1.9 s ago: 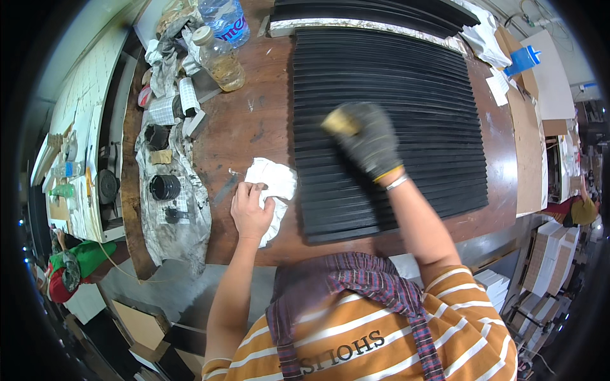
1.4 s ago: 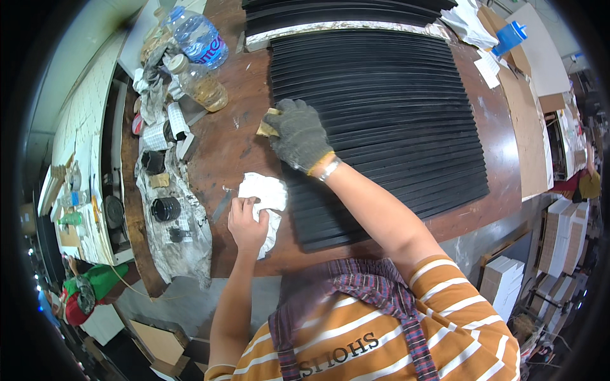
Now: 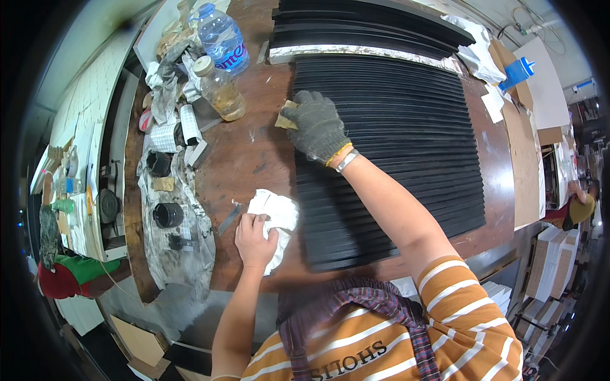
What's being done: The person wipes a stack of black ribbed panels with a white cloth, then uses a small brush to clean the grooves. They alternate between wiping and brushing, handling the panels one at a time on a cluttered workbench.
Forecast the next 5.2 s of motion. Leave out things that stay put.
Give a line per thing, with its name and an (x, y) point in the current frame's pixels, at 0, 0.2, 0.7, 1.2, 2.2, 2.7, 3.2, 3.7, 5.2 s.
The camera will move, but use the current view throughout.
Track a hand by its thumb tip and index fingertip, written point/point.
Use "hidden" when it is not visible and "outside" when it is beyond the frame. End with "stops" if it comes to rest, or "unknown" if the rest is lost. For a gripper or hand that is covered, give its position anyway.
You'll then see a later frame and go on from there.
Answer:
yellow sponge pad with a black-stained face: (287, 115) (362, 100) (280, 109) (312, 102) (451, 121) (386, 110) (458, 103) hidden (408, 136)
left hand: (271, 228)/(268, 219) (271, 229)/(268, 219) (274, 208)/(271, 198) (272, 208)/(268, 197) (266, 208)/(261, 197) (262, 209)/(259, 199) (261, 212)/(258, 201) (262, 210)/(258, 199) (252, 239)/(246, 230)
right hand: (296, 125)/(295, 107) (360, 105)/(367, 97) (289, 109)/(294, 102) (320, 110)/(321, 100) (447, 121)/(453, 121) (395, 115)/(387, 102) (455, 106)/(457, 96) (374, 111)/(370, 107) (412, 138)/(407, 133)

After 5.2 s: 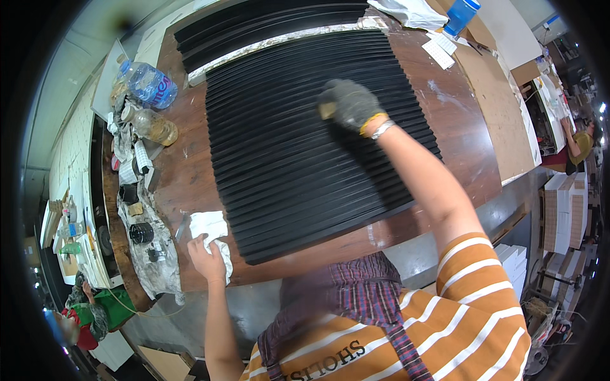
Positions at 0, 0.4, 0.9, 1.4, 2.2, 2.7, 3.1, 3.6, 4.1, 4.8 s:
yellow sponge pad with a black-stained face: (327, 109) (409, 81) (419, 84) (381, 78) (354, 77) (255, 162) (418, 108) (270, 173) (421, 124) (418, 118)
right hand: (331, 109)/(326, 106) (407, 78)/(405, 73) (414, 81)/(412, 76) (384, 81)/(379, 75) (349, 78)/(345, 72) (262, 165)/(259, 158) (420, 108)/(415, 99) (287, 178)/(277, 168) (424, 129)/(420, 114) (421, 126)/(419, 113)

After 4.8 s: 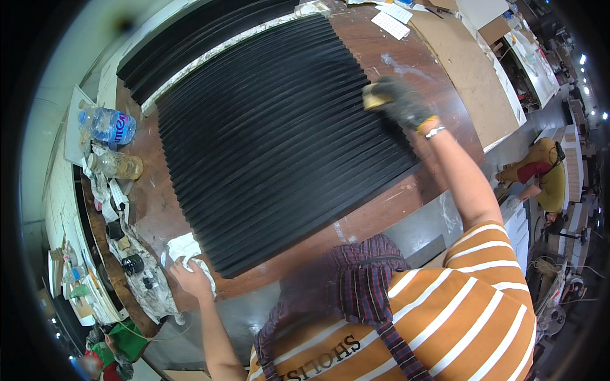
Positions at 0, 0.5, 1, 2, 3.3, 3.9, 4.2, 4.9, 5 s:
yellow sponge pad with a black-stained face: (374, 97) (390, 125) (446, 161) (404, 164) (196, 93) (217, 86) (178, 111) (167, 135) (177, 111)
white cloth: (187, 253) (187, 253) (168, 228) hidden (169, 193) stops
left hand: (188, 262)/(179, 257) (184, 261)/(176, 258) (164, 236)/(156, 221) (177, 180)/(176, 168) (174, 205)/(166, 198) stops
right hand: (379, 106)/(374, 92) (394, 133)/(390, 116) (441, 171)/(439, 153) (406, 172)/(399, 155) (196, 102)/(198, 80) (224, 88)/(213, 75) (187, 110)/(173, 103) (169, 126)/(168, 119) (175, 114)/(175, 105)

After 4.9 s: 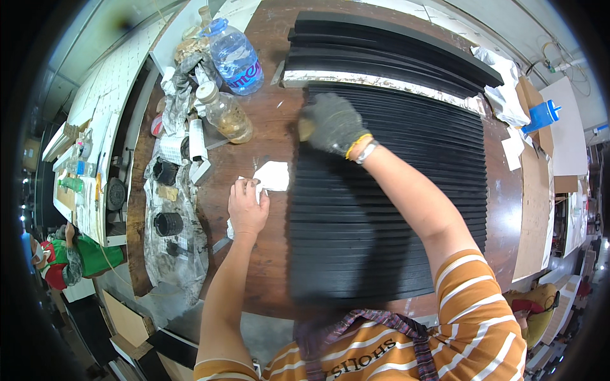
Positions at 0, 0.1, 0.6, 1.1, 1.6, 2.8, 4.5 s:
yellow sponge pad with a black-stained face: (306, 128) (332, 113) (345, 92) (321, 87) (310, 84) (303, 83) (410, 106)
left hand: (262, 192)/(257, 182) (263, 193)/(257, 183) (264, 194)/(258, 184) (264, 194)/(258, 185) (263, 195)/(258, 185) (259, 196)/(254, 184) (249, 195)/(245, 184)
right hand: (316, 123)/(315, 112) (331, 115)/(332, 104) (342, 95)/(343, 84) (325, 90)/(323, 79) (317, 87)/(316, 76) (310, 90)/(315, 77) (420, 109)/(429, 97)

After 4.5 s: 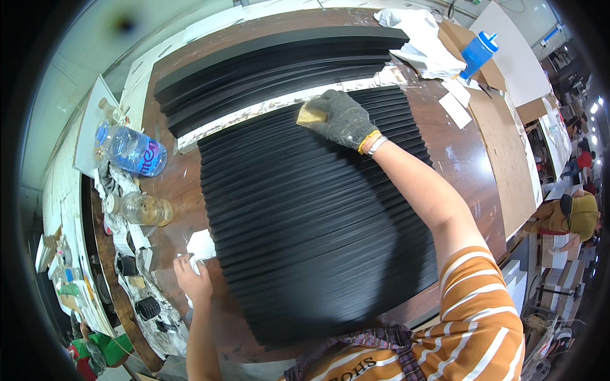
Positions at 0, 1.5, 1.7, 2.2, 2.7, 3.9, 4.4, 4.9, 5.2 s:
yellow sponge pad with a black-stained face: (311, 114) (369, 102) (368, 95) (266, 117) (354, 102) (400, 99) (423, 97) (425, 108) (340, 144)
right hand: (321, 113)/(329, 94) (369, 106)/(371, 99) (364, 94)/(368, 86) (260, 121)/(260, 113) (359, 104)/(355, 95) (412, 104)/(403, 90) (424, 105)/(418, 91) (423, 113)/(422, 99) (355, 147)/(348, 132)

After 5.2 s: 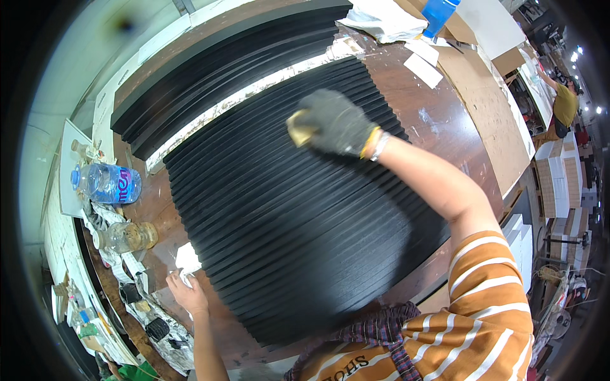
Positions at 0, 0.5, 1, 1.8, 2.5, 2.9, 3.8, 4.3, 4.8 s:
yellow sponge pad with a black-stained face: (300, 129) (387, 93) (372, 105) (390, 103) (268, 143) (416, 93) (403, 263) (369, 293) (335, 151)
left hand: (187, 276)/(178, 270) (187, 276)/(178, 269) (188, 276)/(180, 269) (188, 273)/(181, 268) (190, 273)/(181, 267) (189, 272)/(180, 267) (192, 266)/(178, 248) (374, 323)/(361, 279) (338, 158)/(331, 137)
right hand: (317, 128)/(306, 115) (395, 94)/(392, 80) (374, 111)/(371, 98) (385, 107)/(387, 94) (280, 147)/(273, 134) (408, 95)/(417, 89) (397, 275)/(394, 265) (364, 313)/(360, 301) (451, 242)/(459, 217)

